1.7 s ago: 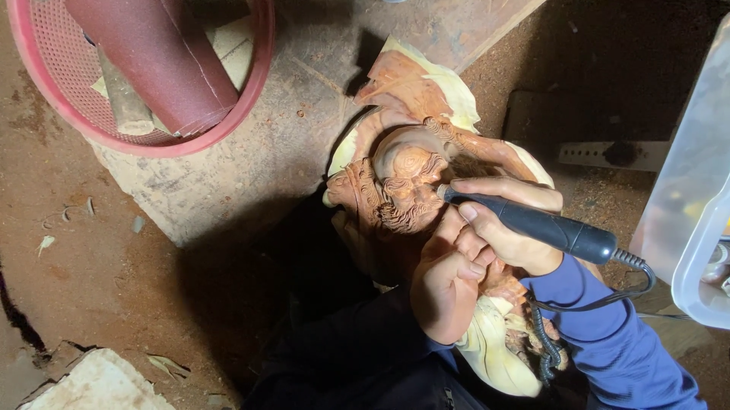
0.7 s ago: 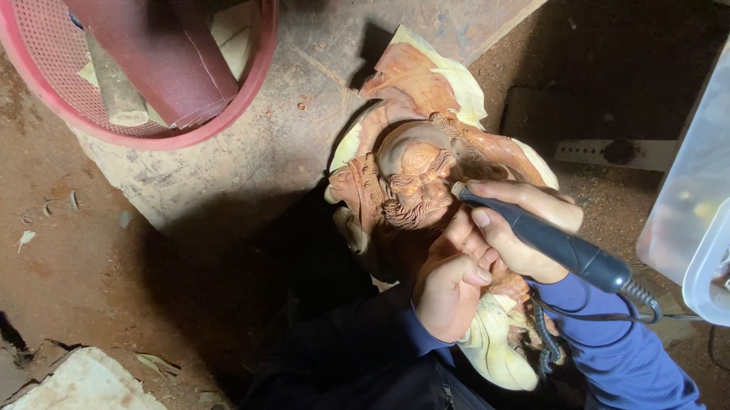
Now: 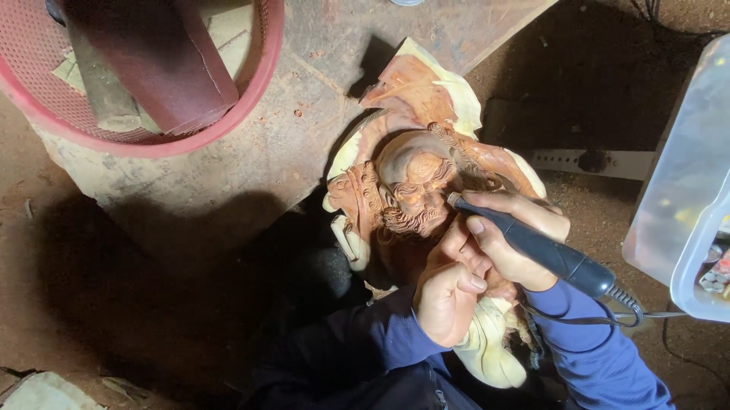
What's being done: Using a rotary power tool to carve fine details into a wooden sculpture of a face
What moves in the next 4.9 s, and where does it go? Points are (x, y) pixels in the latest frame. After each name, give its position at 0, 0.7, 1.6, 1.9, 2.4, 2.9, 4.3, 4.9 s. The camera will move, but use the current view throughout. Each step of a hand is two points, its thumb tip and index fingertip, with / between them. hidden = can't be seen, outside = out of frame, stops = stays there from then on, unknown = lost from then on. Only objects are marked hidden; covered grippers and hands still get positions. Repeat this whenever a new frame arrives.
black corded rotary carving tool: (534, 245) (536, 247) (534, 273) (527, 265) (525, 263) (530, 265) (539, 269) (523, 306)
left hand: (472, 284)/(486, 240) (471, 288)/(491, 213) (475, 300)/(497, 217) (470, 295)/(489, 209) (472, 292)/(490, 209) (472, 298)/(495, 211) (477, 301)/(504, 214) (466, 272)/(483, 258)
right hand: (478, 222)/(473, 199) (478, 225)/(474, 201) (480, 241)/(486, 211) (474, 234)/(477, 209) (472, 232)/(475, 205) (479, 236)/(480, 208) (485, 238)/(488, 210) (481, 279)/(493, 237)

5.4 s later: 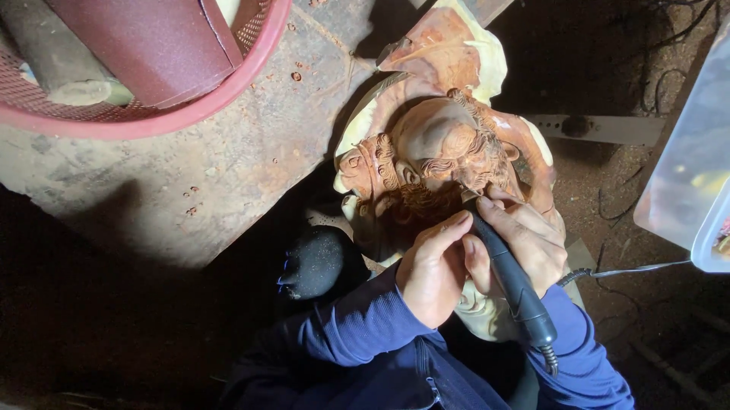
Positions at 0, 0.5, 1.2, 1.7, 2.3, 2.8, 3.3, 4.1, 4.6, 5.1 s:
black corded rotary carving tool: (511, 273) (506, 282) (552, 346) (562, 263) (553, 263) (513, 304) (461, 310) outside outside outside
left hand: (469, 217)/(464, 236) (468, 227)/(459, 242) (502, 297)/(519, 286) (489, 231)/(508, 224) (483, 227)/(494, 218) (480, 239)/(500, 225) (450, 263)/(485, 273) outside outside outside
right hand: (469, 237)/(481, 202) (460, 246)/(471, 212) (509, 318)/(520, 281) (514, 240)/(519, 209) (501, 235)/(507, 205) (490, 297)/(495, 241) (557, 382)/(549, 371) outside (529, 391)/(544, 394) (565, 350)/(579, 340)

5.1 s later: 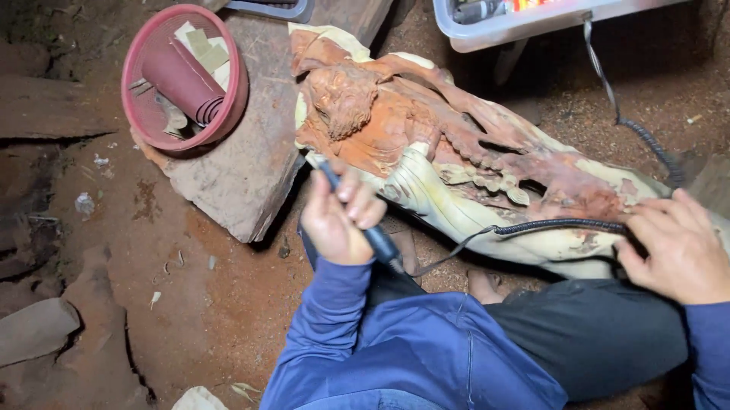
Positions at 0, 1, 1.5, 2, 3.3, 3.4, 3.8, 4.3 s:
black corded rotary carving tool: (357, 212) (454, 145) (440, 155) (453, 164) (430, 173) (428, 175) (438, 177) (433, 192)
left hand: (317, 175)/(333, 169) (425, 120)/(447, 117) (410, 135)/(429, 129) (427, 140)/(442, 132) (409, 150)/(426, 140) (405, 153)/(422, 141) (415, 160)/(430, 149) (412, 175)/(427, 165)
right hand: (624, 239)/(627, 217) (440, 165)/(434, 119) (441, 156)/(424, 138) (461, 196)/(451, 179) (433, 197)/(432, 159) (433, 199)/(432, 161) (445, 207)/(434, 169) (446, 229)/(430, 190)

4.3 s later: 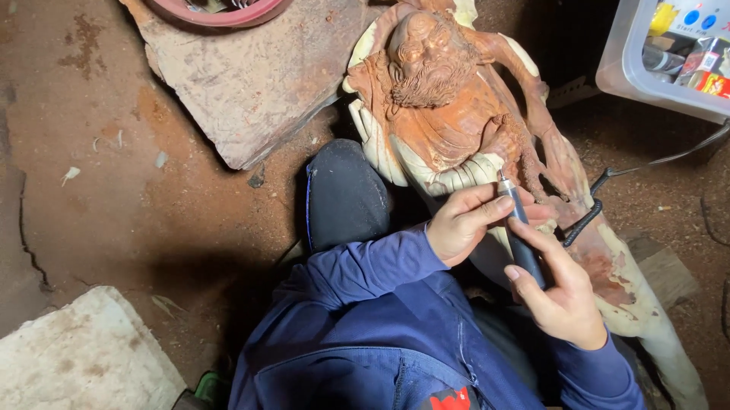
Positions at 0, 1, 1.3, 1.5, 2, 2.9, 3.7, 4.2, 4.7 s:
black corded rotary carving tool: (520, 233) (486, 191) (484, 164) (492, 160) (522, 170) (545, 158) (550, 168) (527, 124) (518, 123)
left hand: (507, 206)/(527, 201) (469, 156)/(485, 150) (467, 135)/(479, 128) (477, 132)/(485, 127) (498, 144)/(510, 136) (495, 132)/(506, 126) (496, 140)/(508, 128) (480, 101)/(488, 95) (471, 114)/(481, 105)
right hand: (514, 276)/(514, 227) (481, 223)/(491, 172) (482, 195)/(484, 146) (495, 188)/(489, 140) (536, 204)/(526, 148) (542, 170)/(530, 142) (496, 154)/(501, 129) (480, 108)/(475, 93) (467, 100)/(462, 87)

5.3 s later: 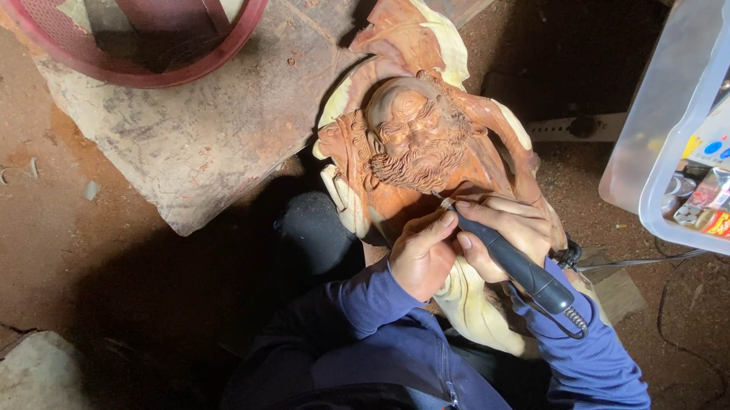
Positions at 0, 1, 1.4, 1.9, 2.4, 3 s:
black corded rotary carving tool: (510, 257) (519, 252) (521, 247) (539, 237) (517, 256) (522, 252)
left hand: (458, 213)/(467, 209) (459, 210)/(470, 201) (462, 209)/(475, 191) (472, 212)/(479, 208) (453, 213)/(458, 227) (453, 215)/(467, 212)
right hand: (461, 230)/(452, 208) (470, 223)/(464, 200) (475, 216)/(465, 193) (480, 220)/(476, 196) (455, 217)/(454, 201) (462, 222)/(469, 199)

